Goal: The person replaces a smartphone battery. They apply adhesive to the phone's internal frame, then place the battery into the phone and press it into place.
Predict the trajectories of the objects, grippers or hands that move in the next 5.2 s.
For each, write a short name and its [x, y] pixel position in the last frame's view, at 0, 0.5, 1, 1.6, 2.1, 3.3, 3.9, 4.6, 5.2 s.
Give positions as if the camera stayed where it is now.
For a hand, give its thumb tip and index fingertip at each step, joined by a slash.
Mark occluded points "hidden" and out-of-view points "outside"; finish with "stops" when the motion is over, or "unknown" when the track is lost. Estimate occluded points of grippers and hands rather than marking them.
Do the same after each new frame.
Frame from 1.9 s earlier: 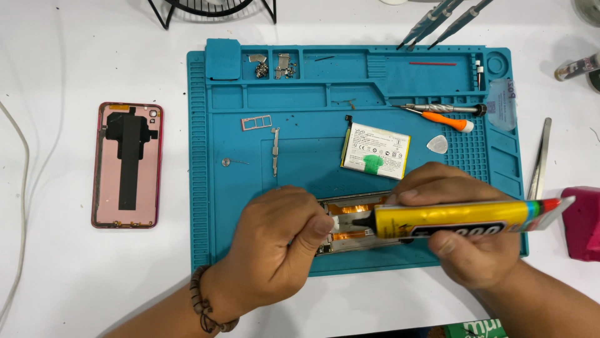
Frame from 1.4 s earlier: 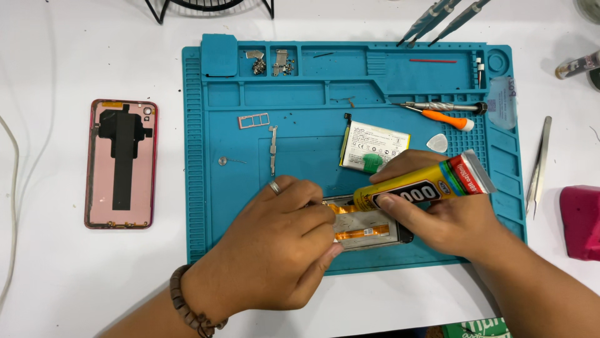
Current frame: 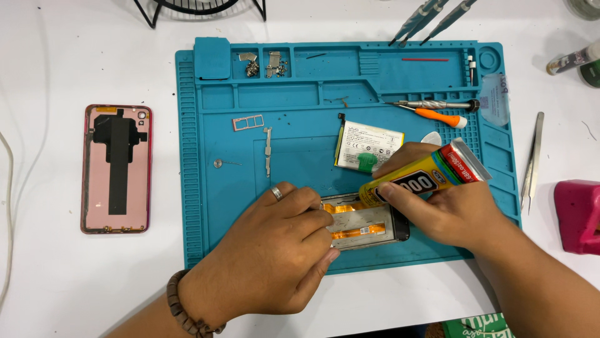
yellow T-7000 glue tube: [422, 177] [430, 172] [443, 169] [407, 196] [409, 194] [427, 181] [425, 191] [416, 194] [422, 188]
left hand: [336, 255]/[326, 241] [337, 255]/[329, 237] [336, 256]/[327, 242] [333, 256]/[324, 244] [332, 255]/[319, 248] [335, 256]/[323, 246] [333, 254]/[315, 250] [333, 256]/[320, 246] [335, 255]/[321, 247]
right hand: [383, 185]/[377, 176] [388, 179]/[383, 174] [398, 179]/[392, 173] [364, 211]/[358, 196] [368, 205]/[362, 196] [390, 193]/[388, 187] [384, 210]/[375, 198] [375, 208]/[371, 200] [384, 203]/[385, 195]

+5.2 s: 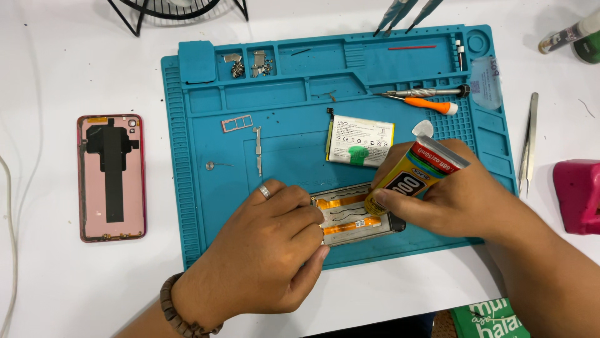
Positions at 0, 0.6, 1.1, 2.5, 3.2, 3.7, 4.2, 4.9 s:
yellow T-7000 glue tube: [412, 177] [398, 205] [390, 206] [409, 192] [417, 157] [414, 161] [414, 162] [417, 190]
left hand: [328, 249]/[314, 242] [323, 250]/[305, 247] [325, 249]/[303, 251] [329, 250]/[315, 243] [317, 225]/[316, 217] [320, 227]/[321, 219] [324, 229]/[322, 224] [317, 232]/[316, 213]
right hand: [375, 195]/[377, 187] [354, 230]/[350, 212] [351, 228]/[350, 217] [379, 216]/[379, 206] [404, 186]/[369, 165] [397, 192]/[367, 168] [400, 195]/[369, 168] [381, 225]/[368, 176]

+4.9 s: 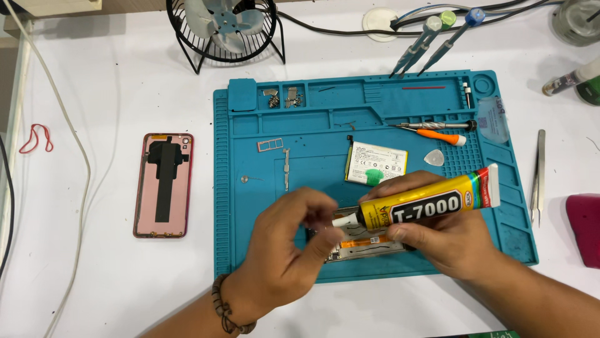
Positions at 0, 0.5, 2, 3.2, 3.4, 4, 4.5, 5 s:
yellow T-7000 glue tube: [424, 204] [415, 210] [259, 109] stops
small white glue cap: [343, 222] [339, 225] [223, 145] [230, 152] stops
white phone battery with green sticker: [377, 164] [377, 164] [375, 167] [368, 229] [367, 228] [368, 230] [369, 230] [376, 212]
opened smartphone body: [361, 238] [361, 238] [361, 238] [355, 231] [355, 231] [355, 233] [356, 232] [358, 209]
left hand: [336, 228]/[336, 217] [344, 235]/[341, 233] [244, 137]/[229, 123] [337, 244]/[340, 191] [335, 243]/[337, 190] [347, 241]/[341, 196] [348, 239]/[343, 193] [339, 220]/[304, 151]
right hand: [391, 232]/[382, 191] [382, 239]/[378, 198] [374, 192]/[379, 143] [372, 253]/[367, 216] [370, 251]/[364, 216] [367, 250]/[361, 217] [371, 259]/[364, 198] [363, 239]/[383, 169]

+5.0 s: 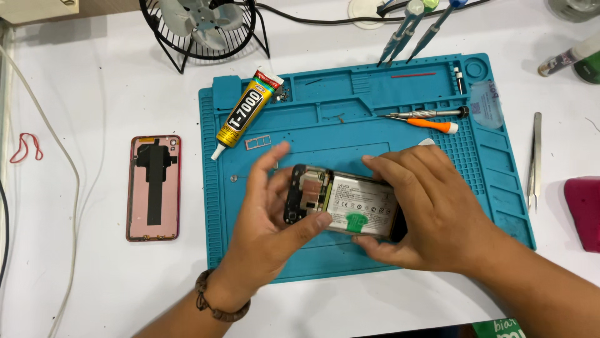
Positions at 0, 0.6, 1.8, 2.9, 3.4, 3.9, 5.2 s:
white phone battery with green sticker: [362, 206] [344, 219] [346, 206] [346, 223] [353, 210] [347, 222] [349, 249]
opened smartphone body: [347, 203] [335, 204] [342, 189] [342, 205] [351, 191] [343, 204] [344, 233]
left hand: [325, 216]/[289, 147] [323, 207]/[326, 183] [339, 226]/[349, 207] [332, 226]/[344, 208] [340, 231]/[351, 216] [336, 236]/[345, 199] [341, 234]/[358, 206]
right hand: [352, 234]/[368, 162] [358, 213]/[361, 222] [362, 224]/[345, 211] [364, 229]/[348, 223] [371, 220]/[351, 201] [365, 237]/[351, 226] [366, 222]/[357, 219]

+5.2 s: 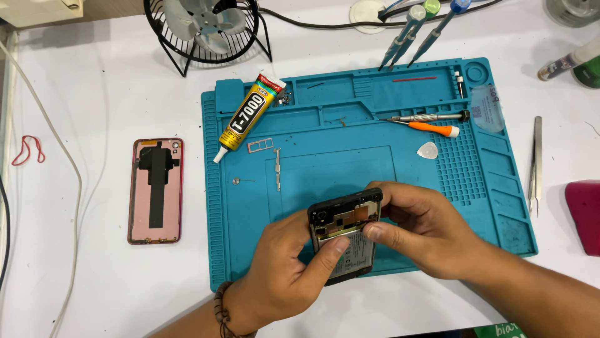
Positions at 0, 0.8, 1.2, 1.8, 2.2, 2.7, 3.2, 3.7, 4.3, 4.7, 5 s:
left hand: [342, 239]/[358, 211] [345, 243]/[362, 215] [349, 242]/[365, 212] [339, 231]/[349, 219] [332, 229]/[342, 217] [333, 235]/[336, 219] [328, 232]/[333, 227] [317, 229]/[315, 237] [334, 236]/[330, 239] [341, 234]/[342, 240] [341, 233]/[328, 252]
right hand: [367, 227]/[358, 224] [363, 227]/[360, 228] [364, 222]/[365, 231] [362, 220]/[364, 222] [362, 222]/[378, 226] [370, 221]/[392, 230] [364, 229]/[397, 235] [368, 226]/[388, 231] [365, 233]/[387, 238] [365, 229]/[349, 221] [364, 226]/[346, 217]

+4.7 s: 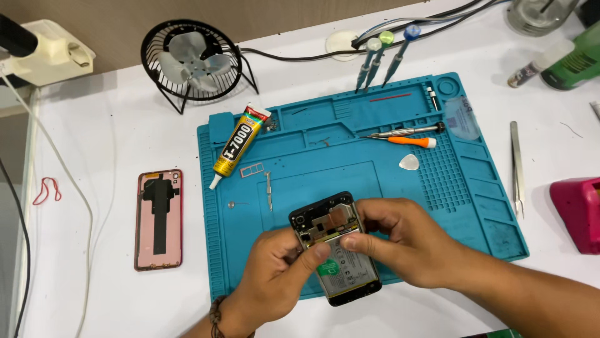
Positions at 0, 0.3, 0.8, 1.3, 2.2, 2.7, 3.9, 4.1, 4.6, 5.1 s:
white phone battery with green sticker: [342, 265] [340, 263] [340, 251] [337, 248] [331, 229] [321, 228] [331, 220] [329, 221] [320, 241] [321, 227]
opened smartphone body: [336, 249] [334, 248] [335, 237] [332, 234] [325, 215] [314, 213] [325, 206] [323, 207] [312, 227] [314, 215]
left hand: [325, 246]/[328, 253] [324, 246]/[315, 265] [329, 246]/[342, 234] [325, 245]/[338, 231] [336, 255]/[343, 245] [331, 254]/[334, 237] [327, 254]/[336, 231] [321, 253]/[334, 229] [313, 243]/[319, 229] [328, 250]/[340, 232]
right hand: [344, 240]/[332, 234] [344, 238]/[329, 230] [347, 228]/[334, 219] [345, 234]/[342, 237] [349, 238]/[343, 239] [346, 249]/[369, 251] [348, 245]/[331, 233] [347, 243]/[335, 237] [338, 254]/[333, 259] [342, 248]/[336, 249]

